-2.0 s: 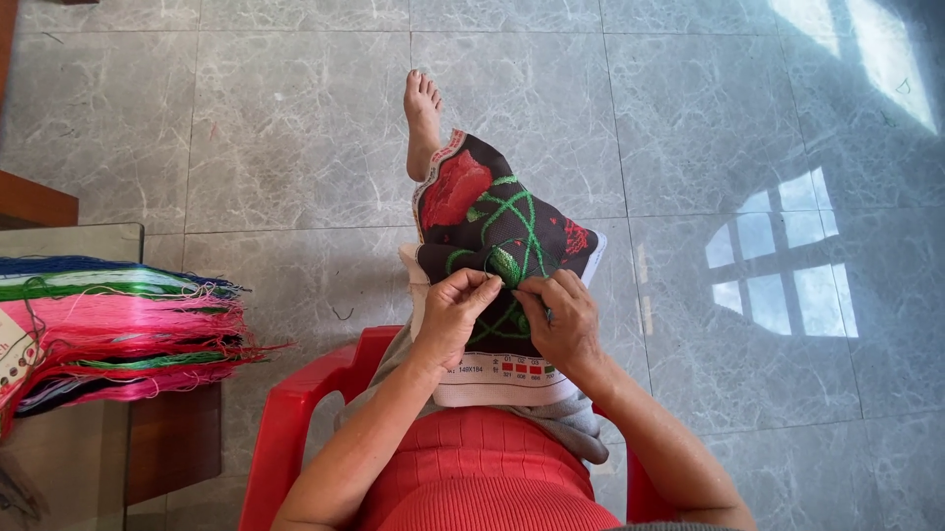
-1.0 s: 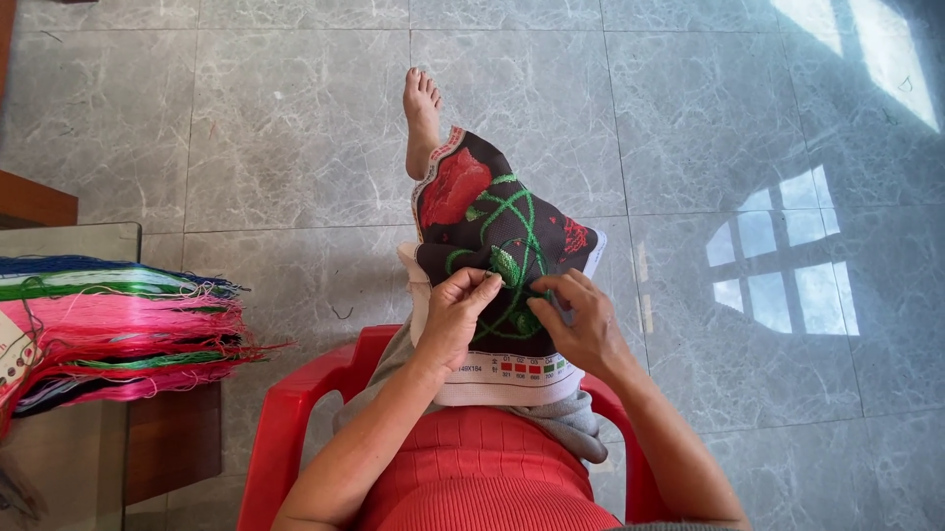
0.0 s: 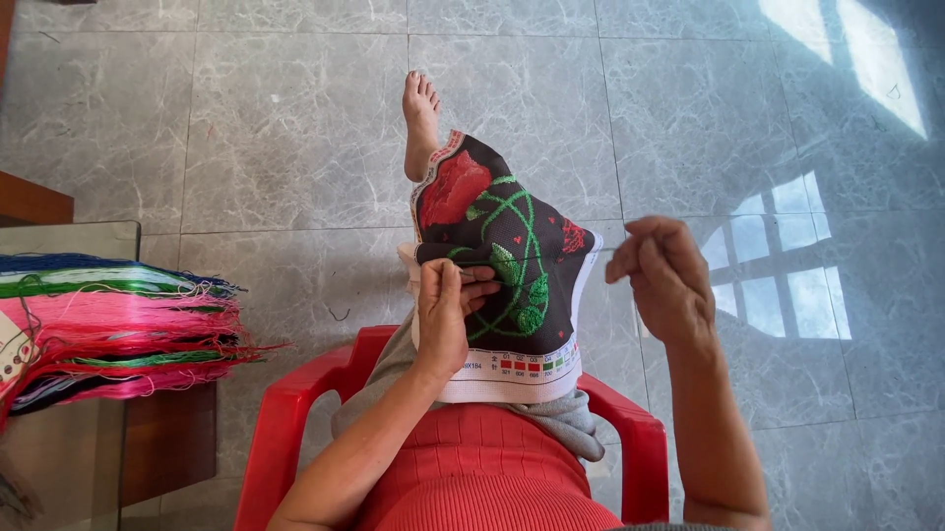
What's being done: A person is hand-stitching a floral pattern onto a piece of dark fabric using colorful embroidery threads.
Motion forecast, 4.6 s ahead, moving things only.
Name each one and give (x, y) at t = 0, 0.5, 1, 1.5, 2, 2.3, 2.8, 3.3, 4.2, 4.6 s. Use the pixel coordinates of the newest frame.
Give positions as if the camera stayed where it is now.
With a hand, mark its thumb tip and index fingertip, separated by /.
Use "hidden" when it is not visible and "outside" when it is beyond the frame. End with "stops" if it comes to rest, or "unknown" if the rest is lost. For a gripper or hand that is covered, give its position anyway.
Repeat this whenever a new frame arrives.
black floral cross-stitch fabric: (501, 261) (501, 261) (501, 261) (496, 266) (494, 259) (492, 263) (504, 285) (502, 285) (483, 291) (481, 282)
needle with green thread: (539, 257) (472, 239) (572, 206) hidden hidden hidden hidden hidden hidden hidden
left hand: (449, 264)/(462, 270) (407, 261)/(421, 265) (437, 287)/(447, 279) (419, 266)/(402, 290) (416, 295)/(394, 340) (423, 313)/(423, 293) (441, 330)/(454, 304) (445, 295)/(456, 290) (466, 325)/(459, 298) (476, 340)/(470, 308)
right hand: (647, 248)/(631, 229) (534, 205)/(516, 200) (606, 202)/(590, 192) unknown

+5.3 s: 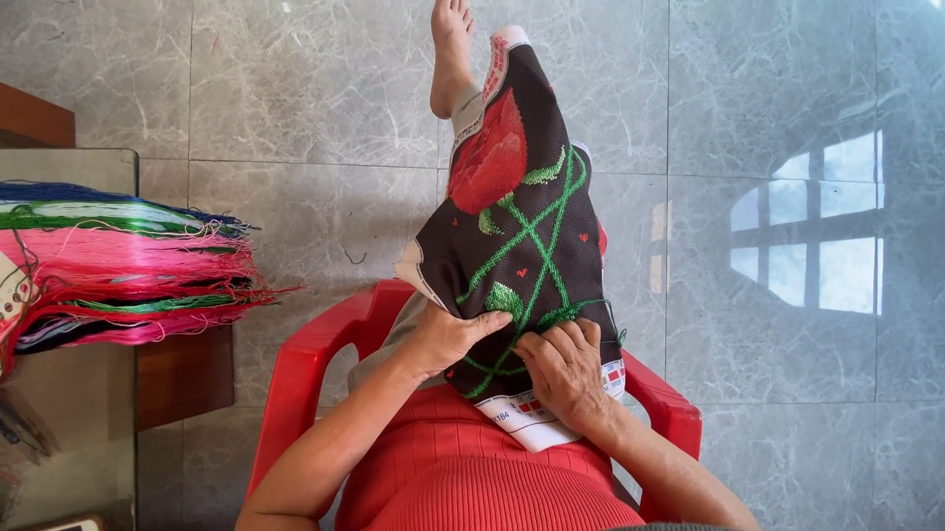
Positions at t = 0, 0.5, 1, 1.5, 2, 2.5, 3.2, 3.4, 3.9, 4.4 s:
needle with green thread: (518, 338) (534, 311) (565, 310) (526, 325) (523, 324) stops
left hand: (511, 316)/(499, 265) (506, 314)/(496, 264) (511, 324)/(503, 279) (511, 315)/(504, 278) (512, 315)/(504, 279) (512, 314)/(503, 277) (513, 314)/(509, 283) (512, 311)/(508, 279) (516, 317)/(507, 279) (512, 324)/(497, 293)
right hand: (520, 349)/(522, 346) (536, 310)/(544, 310) (573, 327)/(564, 311) (538, 334)/(530, 328) (536, 333)/(525, 326) (534, 334)/(525, 327) (535, 334)/(524, 326) (536, 332)/(524, 323) (533, 331)/(524, 323) (529, 328)/(521, 320)

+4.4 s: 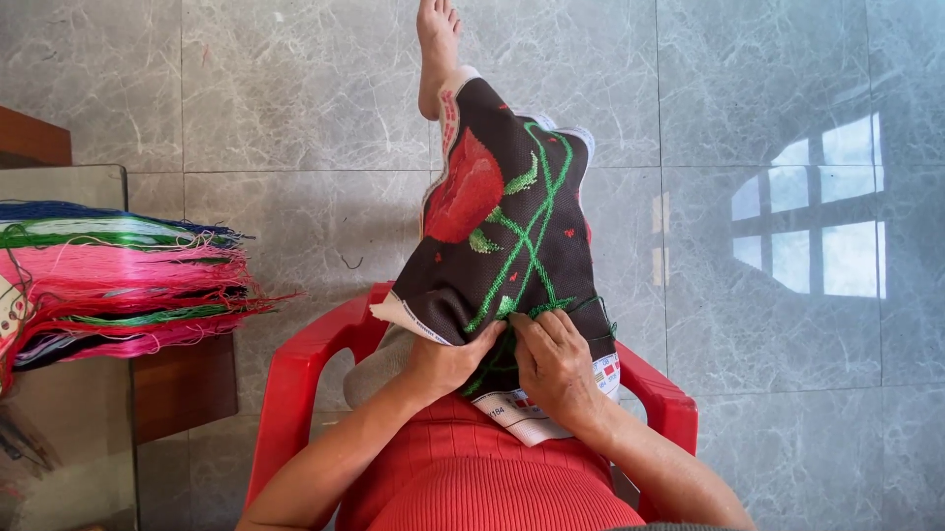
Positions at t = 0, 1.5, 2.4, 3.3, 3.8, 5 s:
needle with green thread: (509, 317) (512, 318) (520, 322) (519, 320) (519, 316) (483, 230)
left hand: (502, 323)/(486, 292) (508, 317)/(480, 281) (516, 318)/(496, 282) (511, 321)/(504, 300) (518, 314)/(503, 277) (497, 267)/(485, 230)
right hand: (519, 326)/(510, 319) (522, 327)/(514, 322) (529, 330)/(522, 324) (528, 327)/(523, 321) (525, 316)/(535, 320) (487, 230)/(496, 236)

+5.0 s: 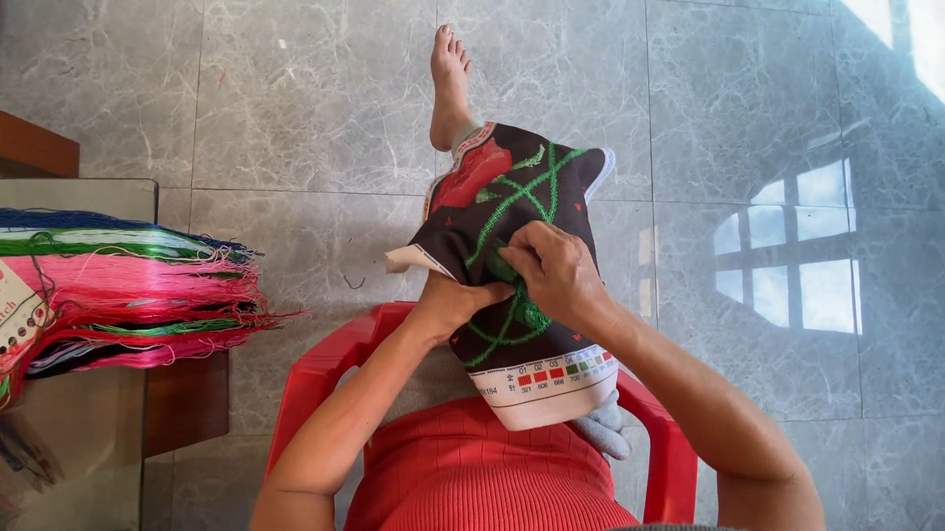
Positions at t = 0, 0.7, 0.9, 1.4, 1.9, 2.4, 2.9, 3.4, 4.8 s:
needle with green thread: (502, 251) (527, 165) (605, 71) (854, 43) (683, 185) (535, 308) (560, 298) (526, 333) (524, 329)
left hand: (513, 286)/(502, 251) (523, 299)/(506, 258) (516, 292)/(510, 259) (517, 296)/(510, 263) (513, 308)/(500, 277) (508, 340)/(495, 285) (508, 336)/(495, 284) (513, 331)/(500, 281) (516, 327)/(505, 276)
right hand: (506, 251)/(514, 257) (537, 155)/(531, 159) (609, 62)/(610, 68) (919, 8)/(898, 32) (583, 276)/(590, 284) (548, 312)/(544, 296) (557, 310)/(565, 284) (539, 340)/(528, 332) (543, 325)/(528, 325)

